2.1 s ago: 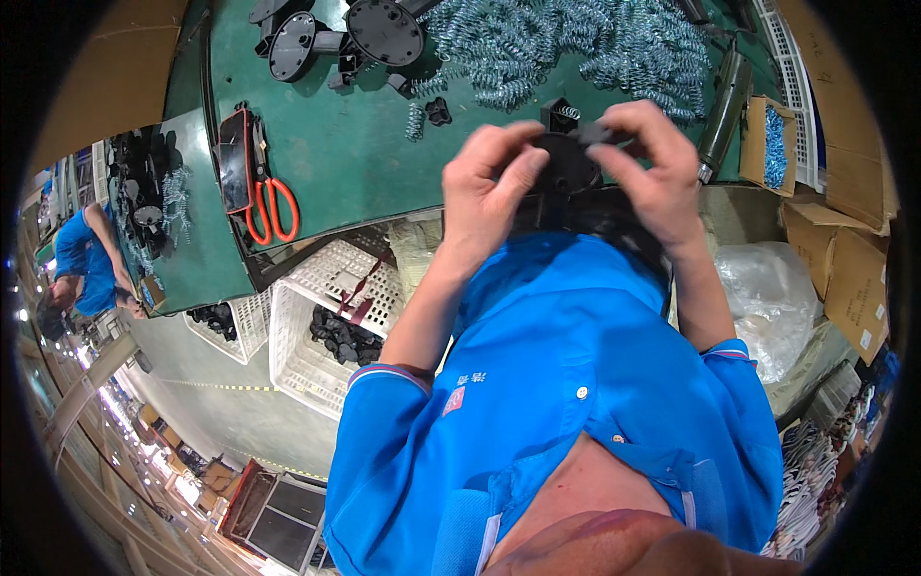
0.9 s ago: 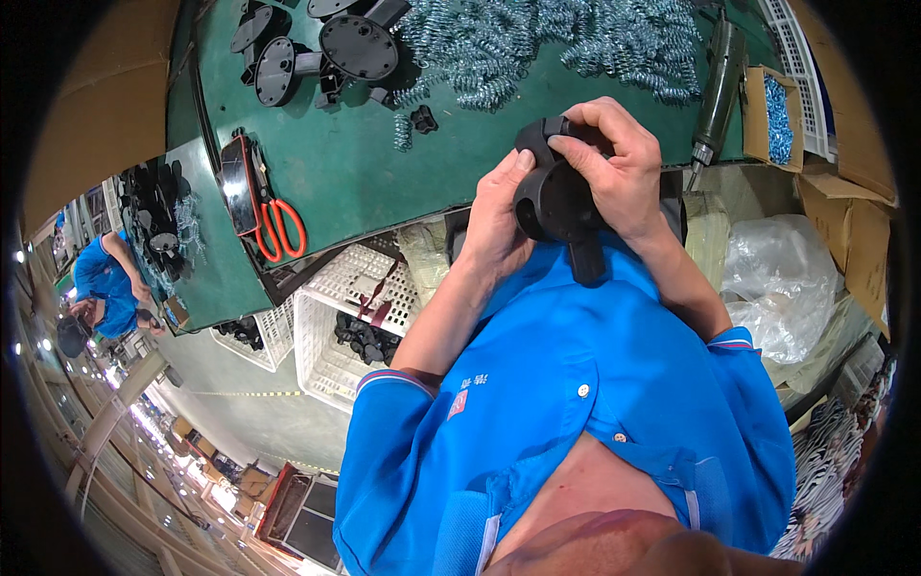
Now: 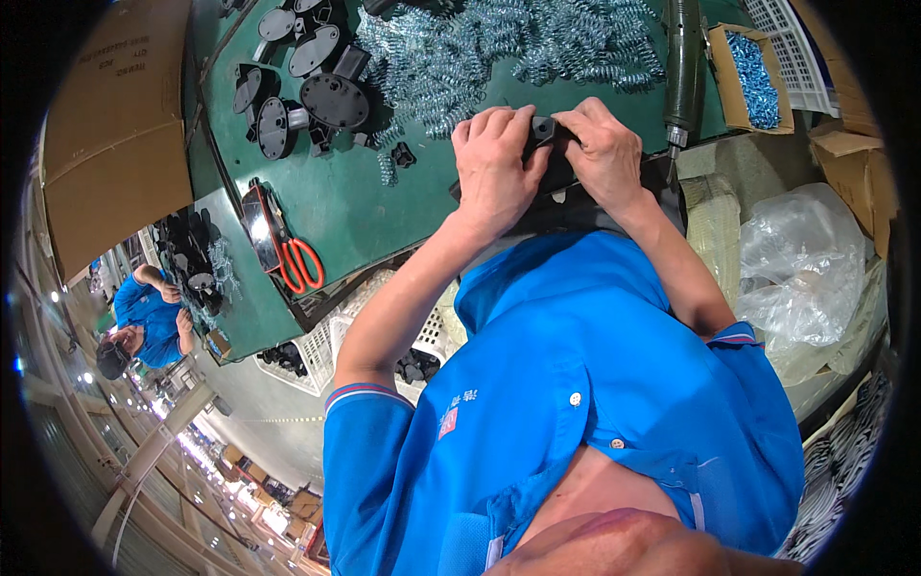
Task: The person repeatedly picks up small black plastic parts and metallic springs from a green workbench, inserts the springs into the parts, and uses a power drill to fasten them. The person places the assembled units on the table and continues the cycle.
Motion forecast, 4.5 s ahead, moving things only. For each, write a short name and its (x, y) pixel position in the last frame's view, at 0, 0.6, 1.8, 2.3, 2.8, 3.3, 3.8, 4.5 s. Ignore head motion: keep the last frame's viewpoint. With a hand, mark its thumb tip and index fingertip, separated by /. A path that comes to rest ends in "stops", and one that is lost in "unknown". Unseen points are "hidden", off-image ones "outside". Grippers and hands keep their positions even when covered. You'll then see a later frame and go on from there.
black plastic oval joint housing: (535, 156) (539, 150) (515, 147) (517, 146) (518, 146) (521, 146) (518, 150) (526, 157)
dark green electric screwdriver: (684, 65) (684, 65) (684, 65) (684, 65) (684, 65) (684, 65) (684, 65) (720, 51)
small blue screw: hidden hidden hidden (664, 184) (663, 185) (662, 184) (661, 185) (595, 158)
left hand: (544, 147)/(533, 105) (537, 149)/(525, 117) (546, 147)/(540, 112) (548, 145)/(536, 115) (548, 147)/(536, 123) (550, 146)/(538, 120) (548, 150)/(543, 112) (558, 147)/(549, 121)
right hand: (574, 135)/(560, 120) (570, 139)/(558, 126) (791, 107)/(790, 99) (658, 186)/(669, 169) (659, 189)/(670, 171) (661, 185)/(667, 166) (669, 110)/(720, 87) (679, 48)/(672, 22)

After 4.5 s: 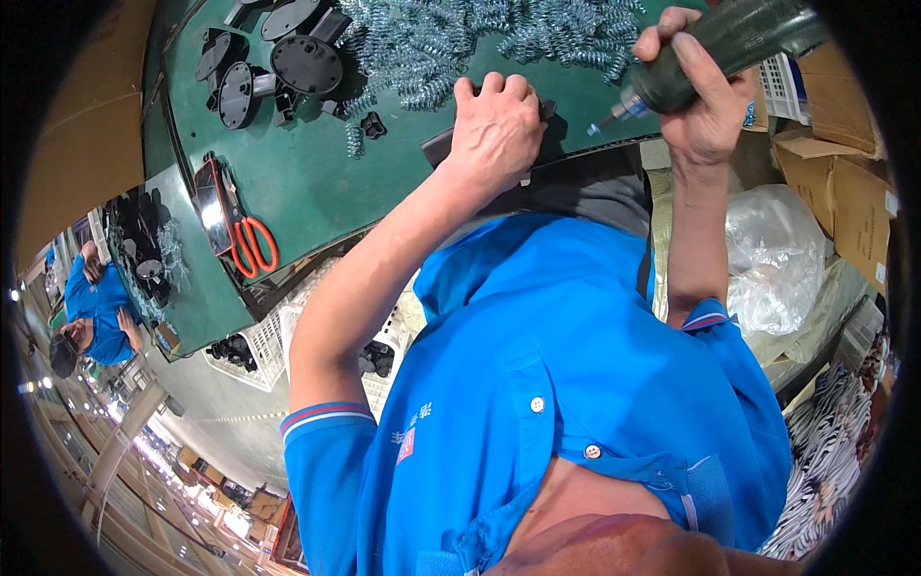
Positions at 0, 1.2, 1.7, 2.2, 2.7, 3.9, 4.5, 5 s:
black plastic oval joint housing: (501, 135) (500, 133) (497, 133) (474, 149) (322, 374) hidden hidden hidden
black plastic oval joint housing: (236, 95) (236, 95) (236, 95) (236, 95) (236, 95) (485, 181) (503, 166) (503, 166)
dark green electric screwdriver: (719, 46) (671, 44) (691, 16) (665, 60) stops
small blue screw: (593, 130) (544, 108) (541, 111) (514, 113) hidden hidden hidden hidden
left hand: (534, 127)/(527, 100) (533, 124)/(529, 113) (534, 130)/(525, 106) (513, 134)/(498, 95) (323, 370)/(308, 375) (442, 160)/(452, 136) (471, 71)/(473, 53) (433, 34)/(427, 18)
right hand: (684, 37)/(678, 13) (544, 78)/(588, 14) (607, 64)/outside (692, 53)/(699, 40) (745, 56)/(750, 57) (642, 173)/(641, 158) stops

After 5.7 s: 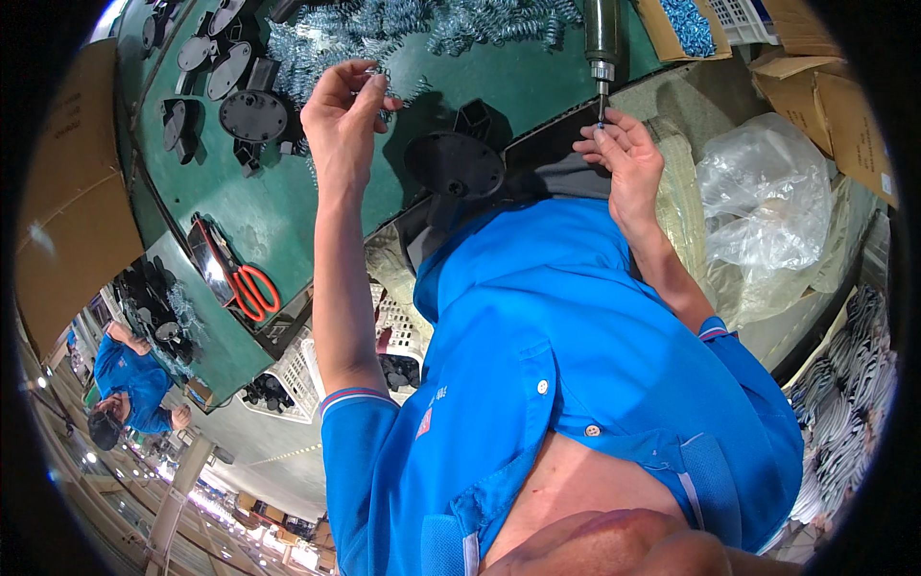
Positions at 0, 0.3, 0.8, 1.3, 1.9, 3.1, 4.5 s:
black plastic oval joint housing: (455, 166) (455, 166) (455, 166) (455, 166) (455, 166) (455, 166) (504, 188)
bluish metal coil spring: (381, 92) (435, 106) (481, 111) (492, 109) (492, 109) hidden hidden
small black plastic cap: (286, 147) (286, 147) (286, 147) (286, 147) (290, 145) (453, 164) (492, 118)
left hand: (382, 77)/(380, 71) (441, 111)/(435, 95) (476, 124)/(469, 101) (396, 114)/(386, 110) (296, 148)/(280, 149) (422, 145)/(467, 156) (460, 145)/(484, 128)
right hand: (601, 129)/(601, 110) (605, 127)/(604, 110) (607, 128)/(601, 112) (612, 128)/(606, 110) (610, 123)/(604, 108) (476, 175)/(453, 141) (487, 130)/(499, 110)

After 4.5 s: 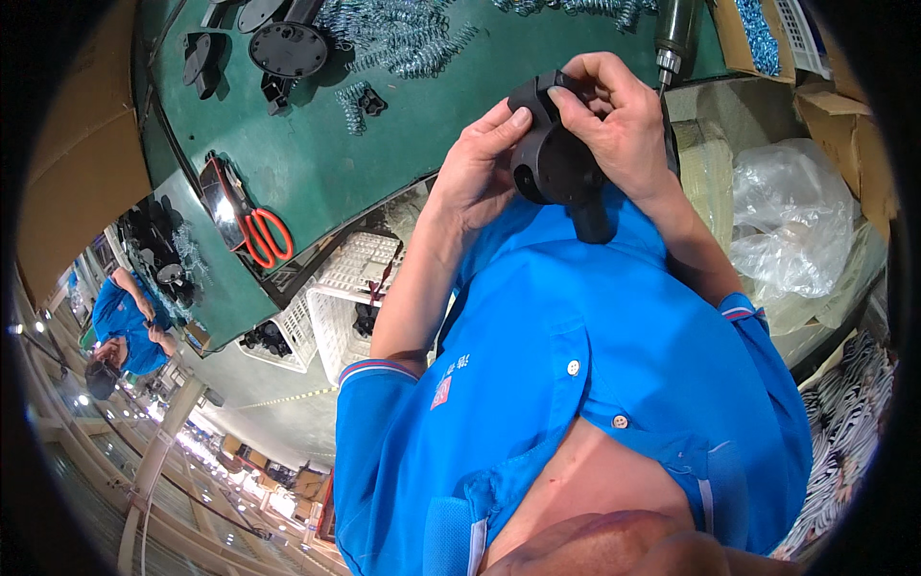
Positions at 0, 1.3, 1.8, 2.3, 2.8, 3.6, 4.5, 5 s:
black plastic oval joint housing: (558, 161) (553, 196) (552, 192) (558, 192) (529, 93) (508, 96) (509, 91) hidden
dark green electric screwdriver: (678, 20) (678, 20) (678, 20) (678, 20) (678, 20) (689, 5) outside outside
small black plastic cap: (561, 86) (561, 124) (561, 121) (577, 122) hidden hidden hidden hidden
small blue screw: hidden hidden hidden hidden hidden (651, 114) (570, 65) (552, 62)
left hand: (518, 108)/(543, 95) (519, 131)/(567, 125) (524, 127)/(566, 125) (540, 135)/(560, 112) (544, 86)/(525, 42) (550, 87)/(540, 62) (556, 84)/(547, 60) unknown
right hand: (550, 97)/(566, 80) (562, 136)/(580, 122) (566, 138)/(585, 119) (576, 139)/(580, 113) (567, 79)/(554, 52) (664, 23)/outside unknown

